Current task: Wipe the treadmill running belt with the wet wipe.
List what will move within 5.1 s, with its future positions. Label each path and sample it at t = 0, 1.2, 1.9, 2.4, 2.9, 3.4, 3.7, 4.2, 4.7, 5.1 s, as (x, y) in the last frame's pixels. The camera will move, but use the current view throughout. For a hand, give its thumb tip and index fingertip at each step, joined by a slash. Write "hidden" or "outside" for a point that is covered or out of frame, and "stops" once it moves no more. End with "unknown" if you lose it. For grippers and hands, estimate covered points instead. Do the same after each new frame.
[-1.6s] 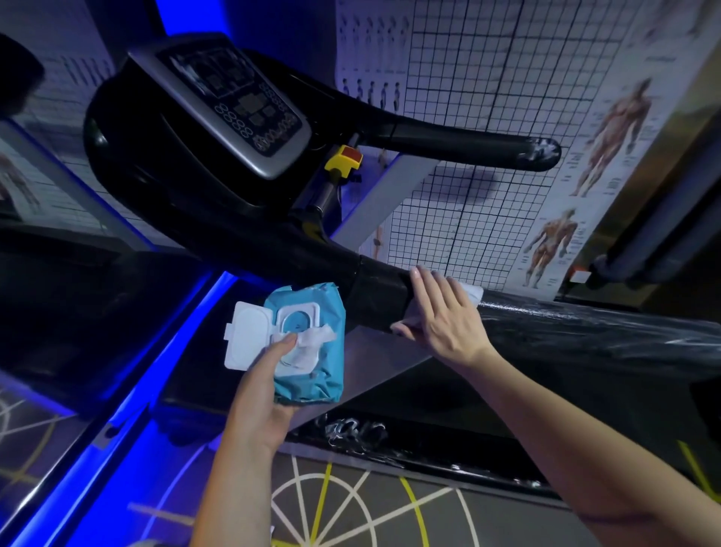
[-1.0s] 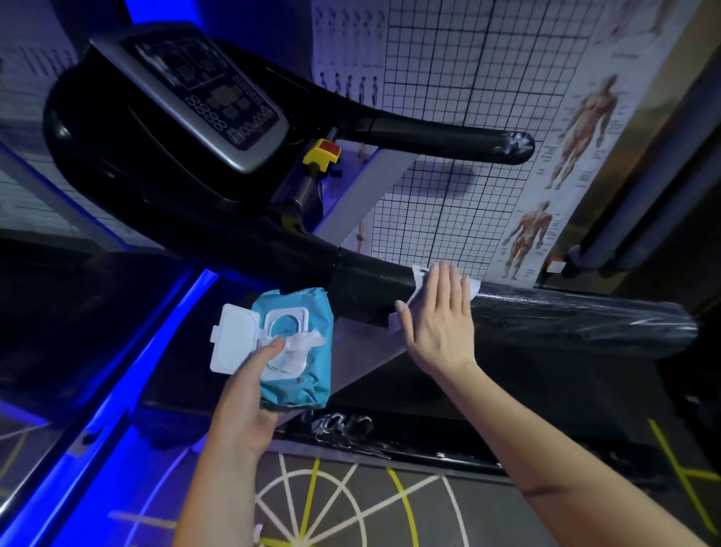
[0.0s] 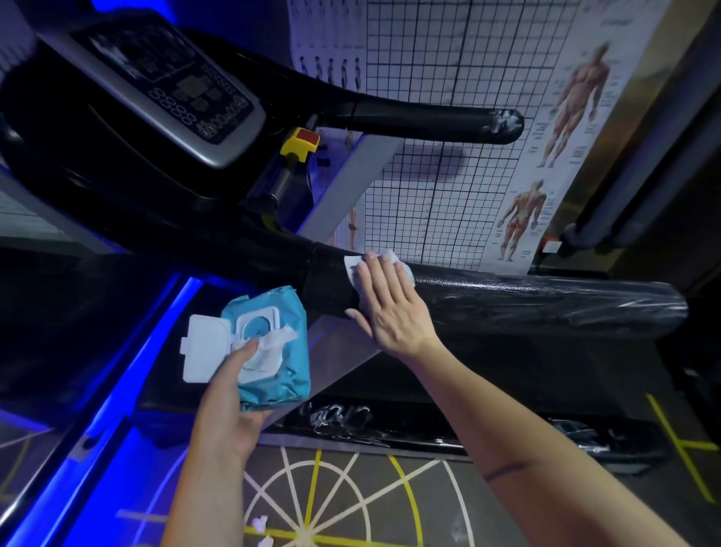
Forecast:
teal pack of wet wipes: (266, 348) (320, 305) (415, 193) (419, 197) (417, 196) (427, 205) (422, 198) (428, 198) (425, 200) (414, 204)
white wet wipe: (380, 272) (518, 287) (520, 287) (512, 289) (468, 284) (498, 294) (524, 303) (584, 296) (551, 319) (432, 305)
left hand: (259, 343)/(257, 326) (313, 308)/(299, 287) (419, 188)/(388, 184) (422, 193)/(391, 191) (416, 197)/(394, 193) (425, 206)/(406, 200) (421, 197)/(389, 190) (430, 198)/(402, 200) (431, 208)/(398, 201) (415, 207)/(386, 203)
right hand: (353, 302)/(369, 259) (457, 321)/(504, 279) (485, 322)/(497, 282) (486, 310)/(502, 277) (440, 294)/(442, 269) (458, 313)/(493, 280) (487, 320)/(533, 286) (566, 319)/(596, 286) (545, 324)/(538, 313) (423, 323)/(422, 304)

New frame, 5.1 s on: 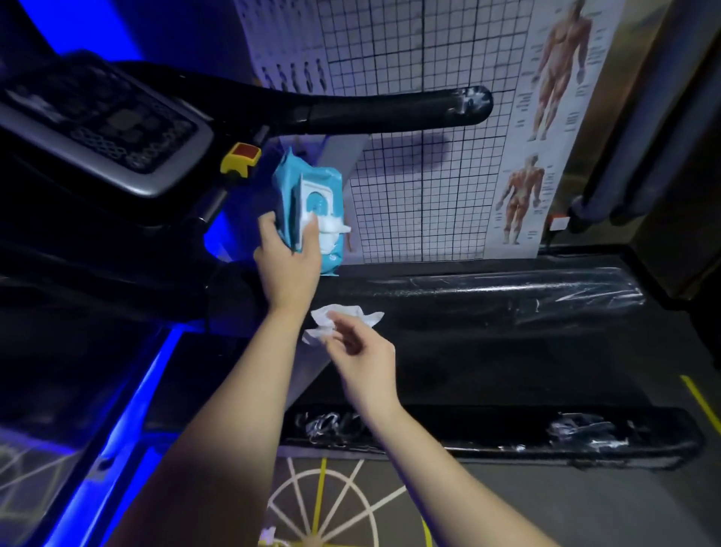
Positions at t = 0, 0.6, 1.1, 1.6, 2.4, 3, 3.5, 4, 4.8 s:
teal pack of wet wipes: (310, 214) (310, 212) (313, 213) (312, 210) (314, 211) (314, 211) (316, 210) (315, 211) (371, 201)
white wet wipe: (340, 320) (403, 322) (515, 327) (381, 350) (404, 332) (408, 320) (401, 339) (524, 335) (523, 335)
left hand: (308, 217)/(282, 216) (313, 217)/(288, 217) (316, 221)/(289, 217) (315, 222)/(288, 216) (316, 222)/(288, 216) (318, 224)/(291, 216) (319, 224)/(291, 217) (319, 221)/(291, 216) (376, 215)/(346, 211)
right hand: (330, 341)/(327, 321) (422, 323)/(421, 321) (526, 326)/(530, 339) (391, 330)/(390, 363) (412, 331)/(414, 342) (414, 320)/(418, 330) (408, 342)/(400, 340) (526, 345)/(522, 334) (527, 329)/(524, 350)

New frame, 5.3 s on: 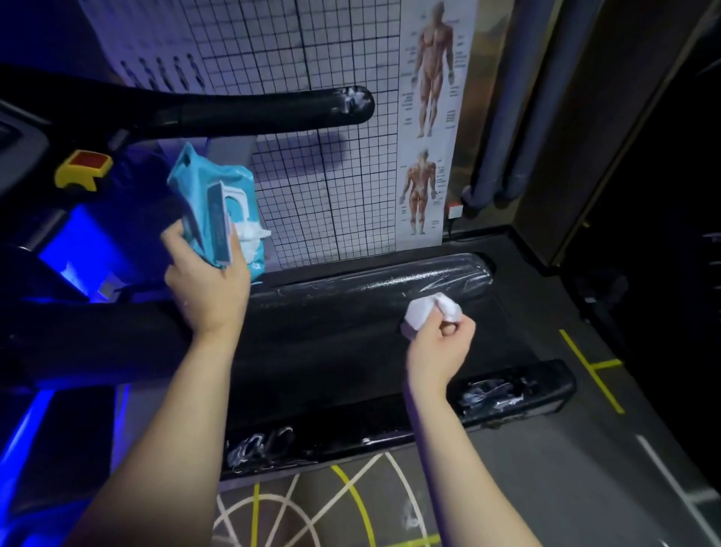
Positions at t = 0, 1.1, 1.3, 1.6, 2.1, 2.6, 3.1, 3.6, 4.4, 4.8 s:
teal pack of wet wipes: (219, 211) (234, 217) (237, 217) (239, 215) (237, 216) (238, 218) (241, 216) stops
white wet wipe: (430, 311) (480, 310) (492, 308) (407, 320) (472, 283) (422, 310) (519, 286) (462, 286) (419, 296) (420, 279)
left hand: (226, 228)/(192, 225) (243, 242)/(206, 227) (246, 242)/(211, 226) (249, 244)/(212, 226) (245, 243)/(210, 227) (249, 242)/(212, 227) (250, 245)/(214, 227) stops
right hand: (442, 309)/(443, 316) (494, 304)/(479, 309) (497, 307)/(496, 314) (409, 316)/(411, 324) (482, 270)/(480, 284) (429, 309)/(431, 311) (530, 280)/(510, 290) (467, 287)/(470, 294) (429, 291)/(436, 293) (416, 296)/(424, 277)

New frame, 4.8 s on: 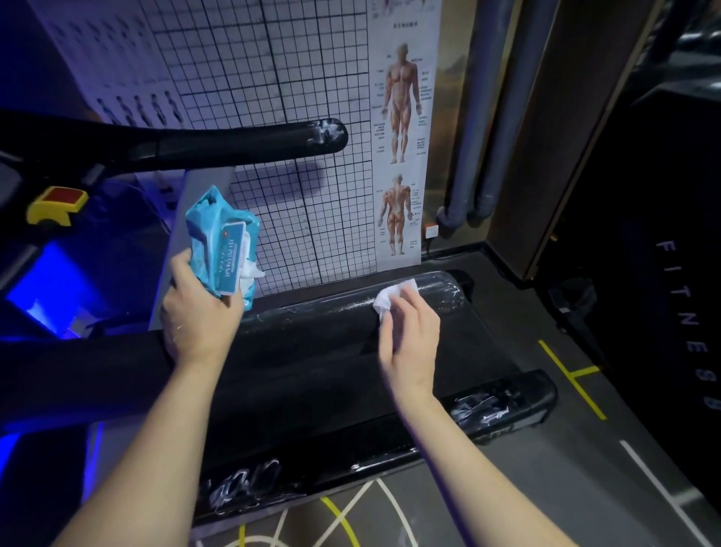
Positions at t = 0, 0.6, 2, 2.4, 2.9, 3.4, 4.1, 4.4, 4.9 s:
teal pack of wet wipes: (222, 247) (224, 246) (224, 246) (223, 247) (223, 247) (223, 246) (220, 246) (209, 244) (54, 247)
white wet wipe: (394, 298) (457, 278) (428, 318) (486, 302) (388, 343) (431, 331) (388, 326) (410, 302) (266, 343)
left hand: (233, 276)/(196, 259) (235, 275)/(196, 258) (235, 277)/(196, 260) (235, 276)/(196, 260) (234, 278)/(196, 259) (231, 281)/(193, 257) (229, 281)/(190, 257) (216, 269)/(182, 257) (51, 255)/(15, 263)
right hand: (392, 314)/(398, 296) (460, 315)/(454, 274) (431, 331)/(425, 326) (496, 315)/(494, 309) (404, 345)/(391, 337) (446, 337)/(440, 325) (394, 327)/(393, 323) (421, 304)/(421, 296) (283, 315)/(276, 316)

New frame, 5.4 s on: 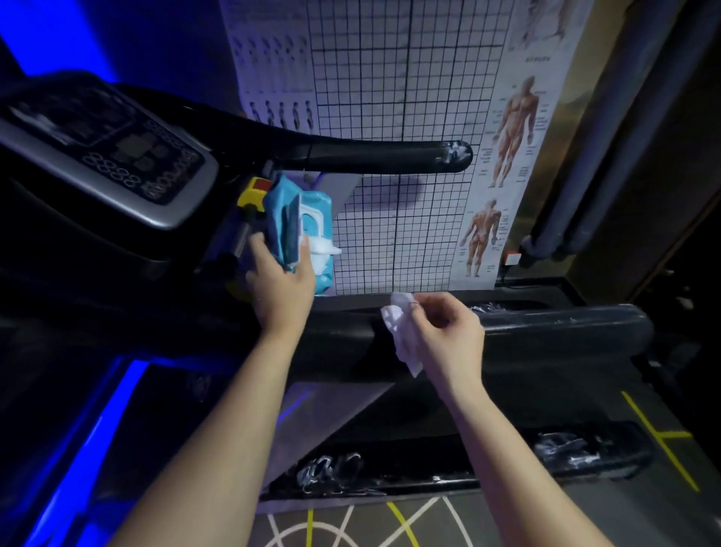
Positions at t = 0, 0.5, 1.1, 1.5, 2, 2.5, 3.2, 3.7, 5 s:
teal pack of wet wipes: (299, 232) (348, 240) (370, 240) (360, 243) (359, 249) (358, 249) (456, 226) (516, 230) (637, 198)
white wet wipe: (403, 332) (404, 328) (419, 320) (435, 318) (458, 312) hidden hidden hidden hidden
left hand: (302, 240)/(271, 239) (342, 291)/(323, 249) (368, 280)/(342, 243) (357, 279)/(335, 250) (353, 281)/(334, 254) (354, 276)/(334, 251) (454, 249)/(427, 226) (523, 244)/(487, 230) (639, 189)/(608, 191)
right hand: (417, 303)/(413, 304) (412, 311)/(413, 300) (361, 340)/(382, 310) (382, 329)/(395, 299) (420, 325)/(428, 296) (483, 318)/(486, 290) (546, 319)/(558, 284) (591, 312)/(603, 281) (631, 331)/(616, 321)

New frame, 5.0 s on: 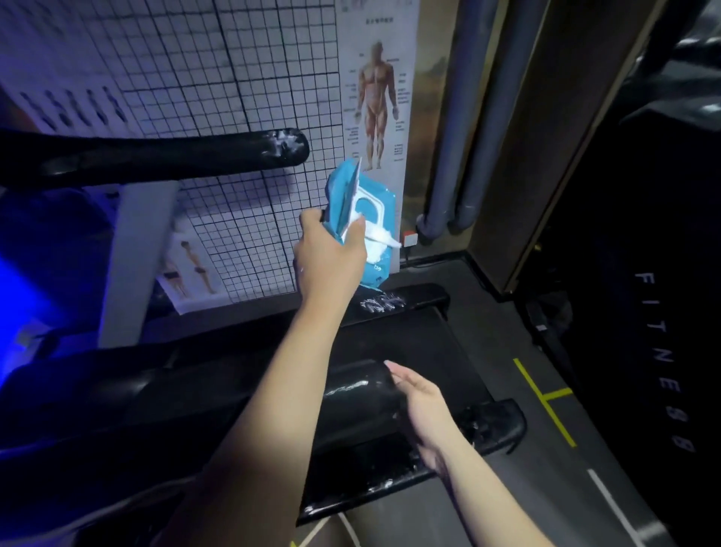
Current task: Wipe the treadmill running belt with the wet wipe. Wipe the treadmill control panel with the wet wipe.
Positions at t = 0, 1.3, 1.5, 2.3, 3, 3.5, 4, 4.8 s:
teal pack of wet wipes: (362, 224) (382, 212) (382, 182) (218, 178) (23, 441) outside outside (67, 388)
white wet wipe: hidden (420, 311) (423, 263) (279, 212) (170, 312) (21, 380) outside outside
left hand: (356, 214)/(331, 216) (377, 202)/(355, 221) (380, 172)/(358, 189) (221, 177)/(209, 191) (91, 441)/(28, 512) outside outside (55, 384)/(67, 404)
right hand: (391, 382)/(382, 367) (435, 300)/(425, 294) (431, 255)/(425, 262) (277, 201)/(272, 213) (161, 300)/(154, 313) (4, 378)/(15, 374) outside outside

